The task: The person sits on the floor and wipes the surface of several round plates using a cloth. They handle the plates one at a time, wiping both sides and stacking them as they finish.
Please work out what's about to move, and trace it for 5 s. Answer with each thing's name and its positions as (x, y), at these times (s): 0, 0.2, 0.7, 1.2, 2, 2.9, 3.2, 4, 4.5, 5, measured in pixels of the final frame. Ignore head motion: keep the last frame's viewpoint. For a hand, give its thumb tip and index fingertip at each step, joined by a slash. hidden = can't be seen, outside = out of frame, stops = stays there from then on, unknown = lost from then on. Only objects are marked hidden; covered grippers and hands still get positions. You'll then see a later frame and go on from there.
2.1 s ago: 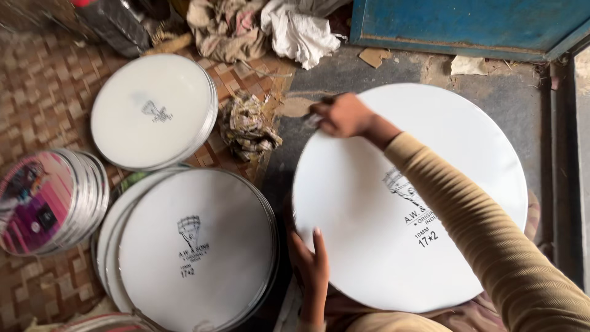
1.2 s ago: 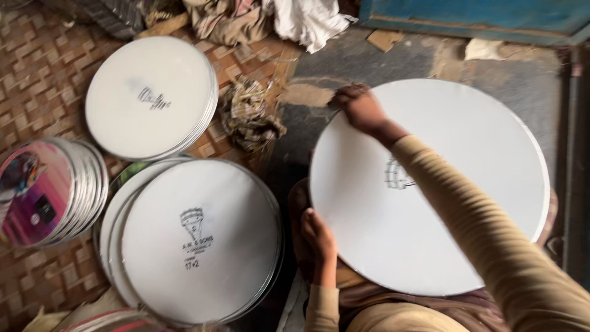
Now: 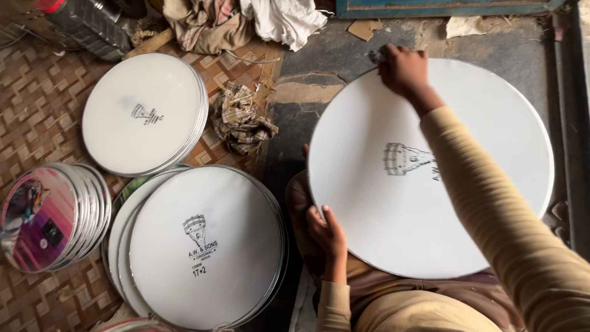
white round drumhead plate with black logo: (431, 168) (433, 168) (424, 176) (420, 166) (422, 167) (425, 156) (432, 171) (435, 173) (433, 169) (423, 163)
small dark wiping cloth: (379, 56) (370, 58) (302, 177) (315, 107) (313, 192) (294, 153) (307, 189) (350, 106) (408, 49) (318, 95)
left hand: (325, 207)/(322, 208) (331, 209)/(306, 209) (304, 198)/(305, 195) (304, 202)/(313, 200) (309, 199)/(316, 203) (318, 199)/(324, 192) (312, 198)/(311, 189) (334, 194)/(331, 205) (341, 198)/(327, 201) (326, 203)/(311, 200)
right hand: (377, 65)/(377, 56) (364, 67)/(366, 59) (313, 184)/(306, 174) (323, 126)/(313, 111) (330, 197)/(315, 192) (301, 163)/(299, 149) (316, 199)/(304, 183) (371, 112)/(368, 110) (410, 50)/(416, 53) (324, 95)/(330, 88)

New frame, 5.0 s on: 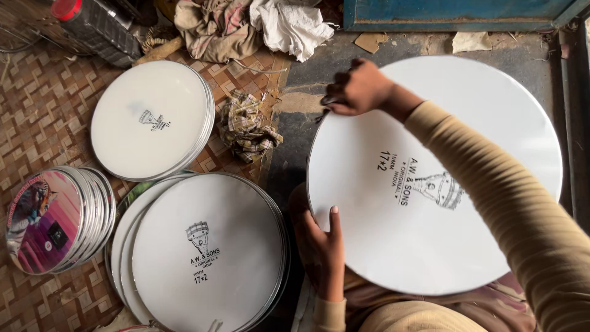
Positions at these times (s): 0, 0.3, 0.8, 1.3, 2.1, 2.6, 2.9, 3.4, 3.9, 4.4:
white round drumhead plate with black logo: (434, 175) (430, 174) (431, 178) (431, 179) (435, 179) (438, 170) (438, 175) (436, 176) (439, 175) (445, 168)
small dark wiping cloth: (329, 103) (317, 198) (346, 91) (391, 79) (473, 90) (388, 223) (522, 165) (502, 164) (395, 152) (336, 210)
left hand: (335, 212)/(319, 208) (320, 219)/(317, 207) (315, 221)/(321, 210) (313, 217)/(318, 209) (325, 213)/(320, 208) (327, 212)/(320, 207) (330, 212)/(322, 208) stops
right hand: (335, 104)/(341, 97) (335, 204)/(330, 199) (358, 102)/(350, 94) (400, 93)/(383, 88) (487, 108)/(474, 99) (416, 244)/(400, 224) (520, 194)/(514, 177) (505, 198)/(497, 175) (427, 164)/(412, 153) (360, 227)/(347, 221)

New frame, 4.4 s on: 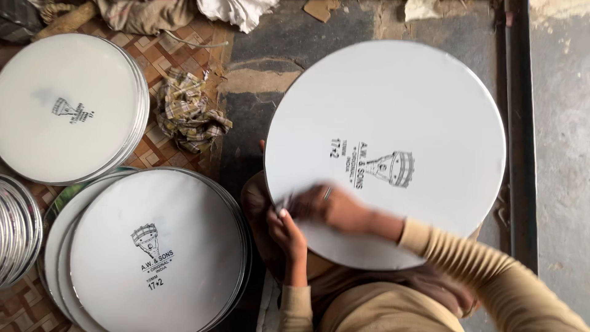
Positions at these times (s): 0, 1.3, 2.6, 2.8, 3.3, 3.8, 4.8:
white round drumhead plate with black logo: (385, 155) (126, 185) outside stops
white round drumhead plate with black logo: (156, 252) (156, 252) (156, 252) (156, 252) (153, 254) (154, 247) (142, 229)
small dark wiping cloth: (289, 205) (417, 182) (407, 172) (404, 168) (404, 164) (402, 164) (401, 170)
left hand: (283, 212)/(277, 205) (165, 227)/(158, 234) (180, 205)/(158, 202) (231, 259)/(210, 259) (223, 286)/(204, 322) (205, 292)/(214, 320) (192, 271)/(191, 285)
right hand: (314, 218)/(301, 214) (429, 195)/(414, 180) (419, 186)/(408, 173) (415, 177)/(405, 169) (417, 176)/(406, 167) (413, 175)/(404, 166) (411, 179)/(402, 168)

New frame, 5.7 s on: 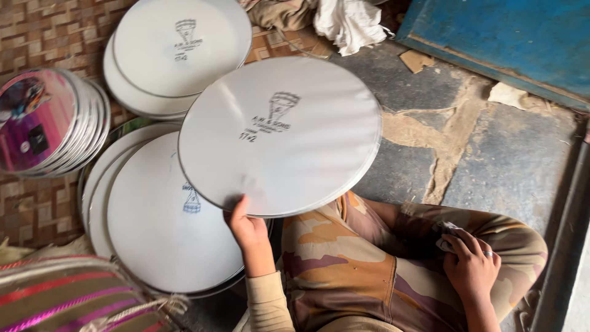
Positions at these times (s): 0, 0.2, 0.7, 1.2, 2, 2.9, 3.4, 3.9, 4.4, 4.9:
white round drumhead plate with black logo: (279, 136) (331, 126) (445, 223) (456, 213) (459, 215) (487, 217) (452, 223) (457, 221) stops
small dark wiping cloth: (448, 237) (508, 235) (371, 253) (406, 169) (447, 109) (430, 97) (336, 149) (494, 133) (427, 99) (336, 142)
left hand: (245, 197)/(240, 185) (276, 197)/(266, 181) (338, 182)/(333, 179) (352, 179)/(346, 178) (363, 195)/(340, 182) (380, 225)/(355, 203) (331, 182)/(325, 188) (344, 179)/(336, 184) (348, 182)/(329, 181) (334, 215)/(316, 211)
right hand: (455, 252)/(449, 235) (507, 251)/(517, 242) (381, 264)/(375, 255) (414, 181)/(410, 171) (451, 120)/(439, 109) (419, 107)/(420, 100) (340, 161)/(336, 146) (486, 145)/(494, 131) (421, 96)/(431, 104) (330, 145)/(346, 147)

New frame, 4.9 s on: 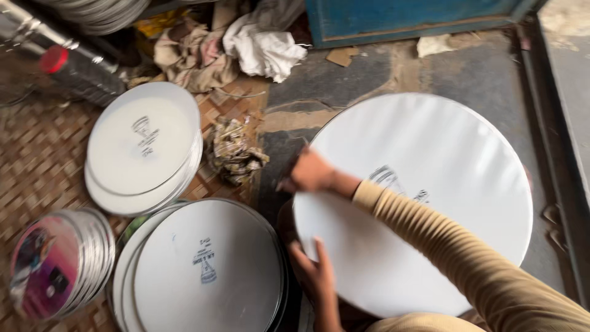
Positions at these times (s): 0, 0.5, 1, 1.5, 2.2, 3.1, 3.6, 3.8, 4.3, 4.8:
white round drumhead plate with black logo: (413, 205) (397, 207) (382, 202) (419, 219) (411, 231) (430, 210) (443, 228) (416, 184) (407, 201) (404, 193)
small dark wiping cloth: (288, 182) (286, 175) (405, 93) (320, 145) (384, 119) (358, 109) (335, 128) (293, 115) (458, 100) (481, 135)
left hand: (319, 245)/(305, 247) (284, 224)/(292, 229) (290, 213)/(280, 225) (340, 235)/(329, 243) (306, 185)/(298, 193) (334, 246)/(323, 257) (331, 181)/(310, 185) (309, 173)/(296, 183) (323, 176)/(293, 178) (312, 176)/(305, 184)
right hand: (282, 188)/(299, 181) (302, 184)/(293, 176) (405, 95)/(412, 94) (318, 147)/(317, 139) (397, 127)/(396, 121) (364, 113)/(361, 103) (337, 130)/(337, 123) (310, 123)/(303, 113) (467, 110)/(466, 99) (495, 158)/(497, 135)

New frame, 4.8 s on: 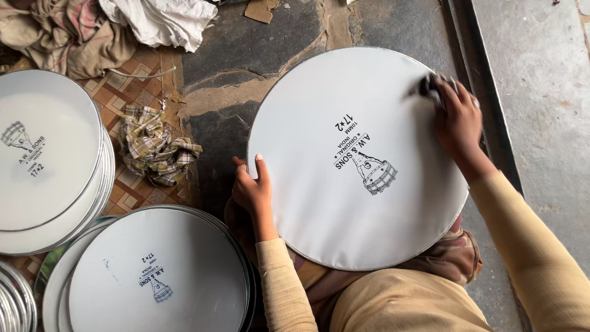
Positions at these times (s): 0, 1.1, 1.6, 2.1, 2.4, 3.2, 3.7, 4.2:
small dark wiping cloth: (426, 87) (359, 92) (297, 201) (309, 121) (291, 210) (336, 195) (378, 188) (378, 137)
left hand: (260, 158)/(255, 167) (261, 157)/(243, 160) (261, 157)/(243, 156) (264, 160)/(252, 167) stops
right hand: (440, 109)/(441, 85) (376, 107)/(375, 85) (320, 202)/(297, 197) (330, 137)/(318, 115) (311, 216)/(292, 201) (365, 199)/(344, 186) (395, 206)/(386, 185) (388, 146)/(377, 120)

